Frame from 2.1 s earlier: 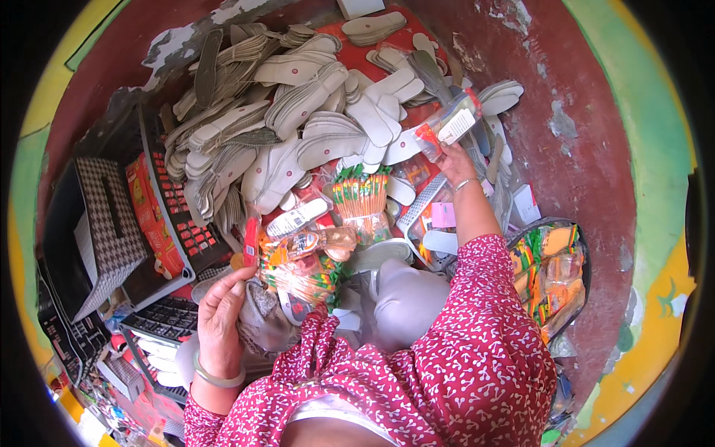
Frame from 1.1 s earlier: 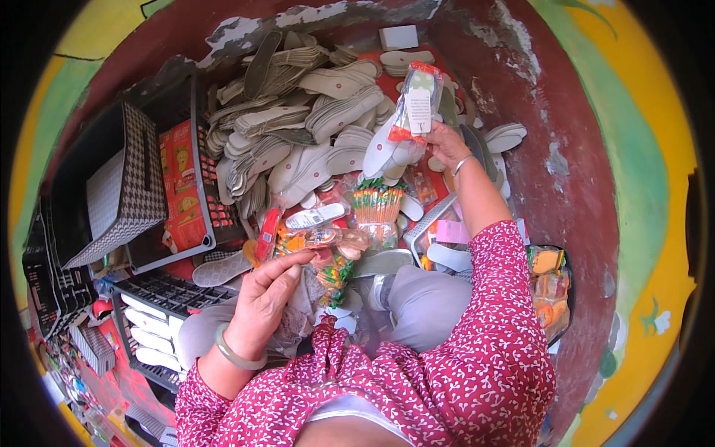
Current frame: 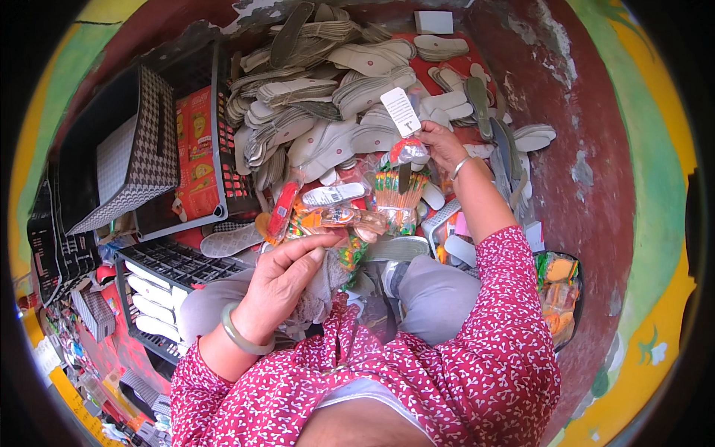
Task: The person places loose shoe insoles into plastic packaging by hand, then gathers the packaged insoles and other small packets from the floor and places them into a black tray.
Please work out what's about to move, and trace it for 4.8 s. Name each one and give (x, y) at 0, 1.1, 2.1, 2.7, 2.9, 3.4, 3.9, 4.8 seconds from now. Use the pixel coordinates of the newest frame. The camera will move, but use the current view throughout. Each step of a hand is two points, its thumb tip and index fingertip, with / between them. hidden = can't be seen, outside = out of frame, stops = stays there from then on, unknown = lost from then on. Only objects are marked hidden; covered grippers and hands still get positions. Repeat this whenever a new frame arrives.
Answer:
grey cloth rag: (316, 293) (316, 293) (267, 262) (282, 265) (284, 265) (282, 272) (293, 282) (281, 288)
red-edged insole packet with white tag: (407, 140) (373, 194) (316, 201) stops
orange packet with dark red contents: hidden hidden (437, 173) (387, 137) (318, 205) (336, 249) stops
packaged blue-grey insoles with orange label: hidden hidden hidden (456, 160) (456, 160) (448, 159) (452, 175) (412, 209)
left hand: (318, 254)/(337, 239) (304, 228)/(311, 207) (245, 210)/(267, 204) (260, 211)/(280, 207) (264, 209)/(282, 207) (266, 214)/(286, 213) (269, 225)/(288, 225) (268, 227)/(287, 229)
right hand: (414, 132)/(410, 128) (356, 175)/(337, 177) (436, 173)/(442, 176) (392, 171)/(390, 163) (347, 228)/(340, 204) (431, 171)/(448, 165) (441, 181)/(448, 177) (533, 170)/(538, 177)

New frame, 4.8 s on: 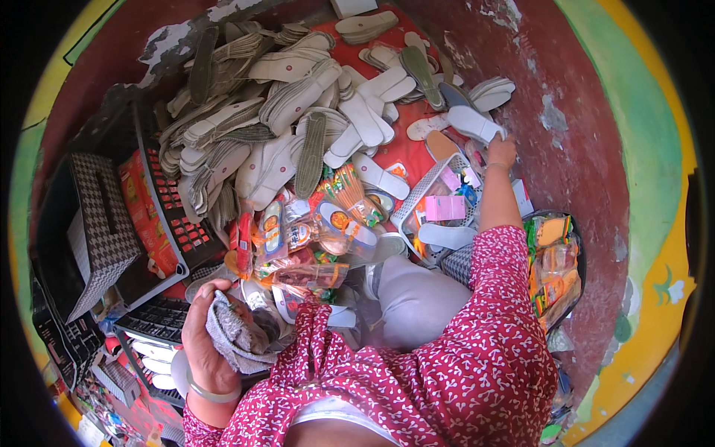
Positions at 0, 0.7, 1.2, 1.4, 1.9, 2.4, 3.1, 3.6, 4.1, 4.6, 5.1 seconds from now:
grey cloth rag: (239, 333) (256, 321) (240, 324) (246, 380) (319, 360) (295, 348) (264, 369) (243, 413) outside (182, 419) (230, 379)
packaged blue-grey insoles with orange label: (345, 227) (338, 236) (339, 261) (339, 261) hidden hidden hidden hidden hidden hidden hidden
pale grey insole: (475, 124) (404, 117) (404, 117) (404, 117) (404, 117) (404, 117) (404, 117) (404, 117) hidden hidden hidden
left hand: (205, 286)/(223, 282) (227, 278)/(244, 272) (215, 284)/(228, 282) (210, 348)/(222, 340) (302, 335)/(311, 325) (269, 330)/(277, 319) (204, 410)/(209, 392) (165, 386)/(166, 371) outside/(256, 426) (170, 421)/(164, 411) (236, 379)/(236, 375)
right hand: (498, 132)/(506, 137) (356, 231)/(350, 231) (335, 352)/(325, 340) (337, 356)/(333, 346) (347, 336)/(341, 322) (303, 339)/(294, 317) (334, 294)/(329, 279) (320, 366)/(298, 352) (255, 443)/(237, 435) (292, 344)/(287, 339) (297, 341)/(294, 338)

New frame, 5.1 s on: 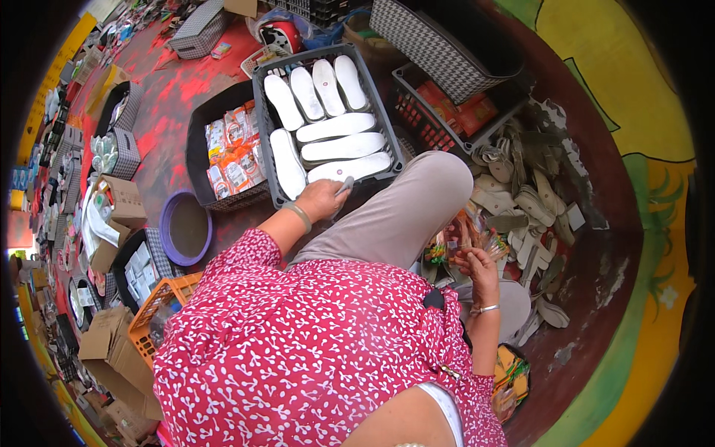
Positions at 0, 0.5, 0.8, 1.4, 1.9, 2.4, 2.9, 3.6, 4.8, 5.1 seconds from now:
grey cloth rag: (344, 186) (354, 187) (340, 196) hidden hidden hidden hidden (182, 193) (195, 242) (187, 236)
left hand: (347, 193)/(341, 192) (352, 197)/(350, 183) (337, 206)/(342, 190) (341, 186)/(343, 182) (350, 187)/(351, 184) (352, 189)/(352, 187) (353, 191)/(351, 185) (171, 181)/(165, 185) (232, 249)/(223, 244) (210, 239)/(202, 235)
right hand: (470, 253)/(464, 250) (474, 251)/(468, 249) (478, 236)/(474, 233) (472, 313)/(467, 296) (444, 375)/(452, 373) (440, 375)/(453, 375) (437, 400)/(451, 398) (434, 239)/(426, 248) (430, 236)/(425, 245) (432, 240)/(430, 249)

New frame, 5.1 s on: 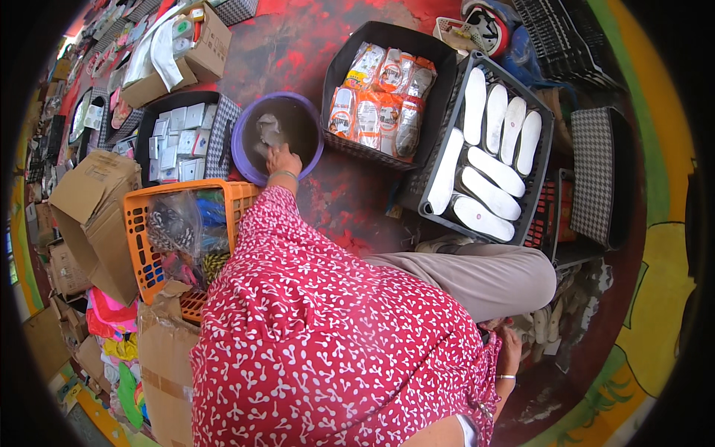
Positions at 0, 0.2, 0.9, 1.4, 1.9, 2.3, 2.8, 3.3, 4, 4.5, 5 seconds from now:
grey cloth rag: (268, 134) (273, 138) (297, 155) (290, 144) (277, 128) (276, 124) (256, 130) (255, 130) (263, 144) (276, 140) (288, 140)
left hand: (294, 157)/(286, 144) (284, 157)/(273, 139) (289, 148)/(284, 150) (272, 137)/(277, 134) (258, 122)/(268, 119) (262, 117)/(267, 113) (235, 113)/(244, 114) (230, 112)/(239, 116) (254, 126)/(255, 119) (258, 135)/(249, 128) (305, 160)/(281, 146)
right hand: (507, 326)/(499, 329) (509, 334)/(502, 337) (510, 333)/(503, 336) (517, 318)/(508, 320) (519, 319)/(511, 321) (531, 325)/(524, 324) (531, 323)/(524, 322) (527, 322)/(520, 322) (520, 326)/(514, 327) (521, 332)/(513, 333) (523, 335)/(519, 339)

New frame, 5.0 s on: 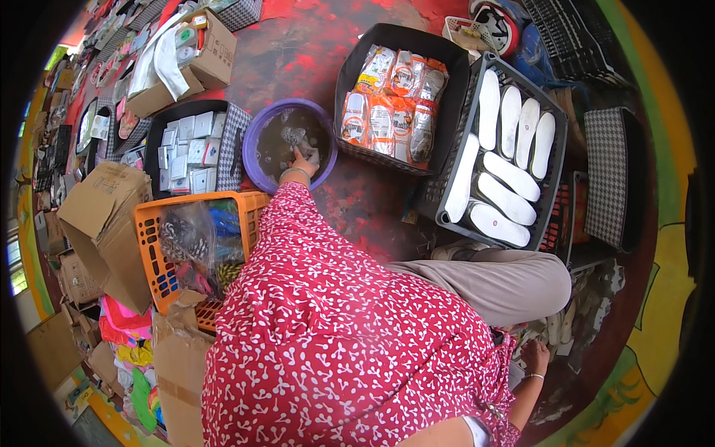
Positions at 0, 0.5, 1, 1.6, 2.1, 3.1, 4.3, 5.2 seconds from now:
grey cloth rag: (299, 145) (301, 157) (275, 151) (274, 136) (261, 123) (273, 126) hidden (268, 123)
left hand: (318, 165)/(293, 151) (282, 149)/(290, 144) (261, 147)/(270, 135) (255, 122)/(265, 121) (241, 107)/(250, 109) (260, 115)/(270, 114) unknown
right hand: (535, 339)/(531, 343) (537, 331)/(532, 335) (536, 325)/(530, 327) (536, 325)/(529, 324) (533, 326)/(527, 326) (532, 320)/(526, 319) (530, 317)/(524, 317) (526, 318)/(521, 317)

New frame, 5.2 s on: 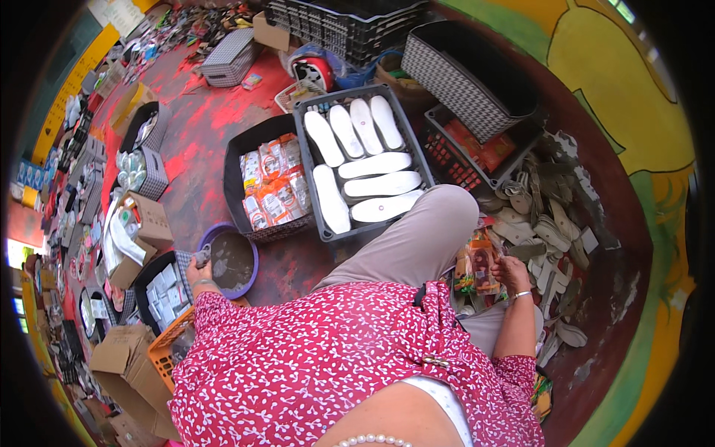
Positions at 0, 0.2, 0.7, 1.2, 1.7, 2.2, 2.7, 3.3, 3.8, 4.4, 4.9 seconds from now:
grey cloth rag: (202, 257) (191, 270) (199, 265) (202, 277) (188, 262) (328, 173) (541, 287) (562, 281) (575, 325) (580, 331) (581, 329)
orange packet with dark red contents: (481, 265) (481, 265) (481, 265) (481, 265) (481, 265) (481, 265) (481, 265) (481, 265) (481, 265) (481, 265) (481, 281)
left hand: (190, 255)/(193, 252) (182, 267)/(186, 265) (187, 259)/(189, 255) (184, 248)/(187, 244) (186, 224)/(190, 221) (324, 152)/(342, 149) (560, 268)/(567, 268) (568, 279)/(576, 280) (544, 348)/(560, 356) (508, 263)/(507, 257) (477, 268)/(485, 269)
right hand: (504, 256)/(498, 261) (503, 254)/(497, 259) (504, 256)/(497, 261) (501, 257)/(494, 262) (501, 268)/(494, 272) (512, 286)/(505, 290) (553, 296)/(543, 291) (535, 280)/(533, 277) (573, 301)/(571, 291) (589, 307)/(592, 305) (585, 308)/(591, 306)

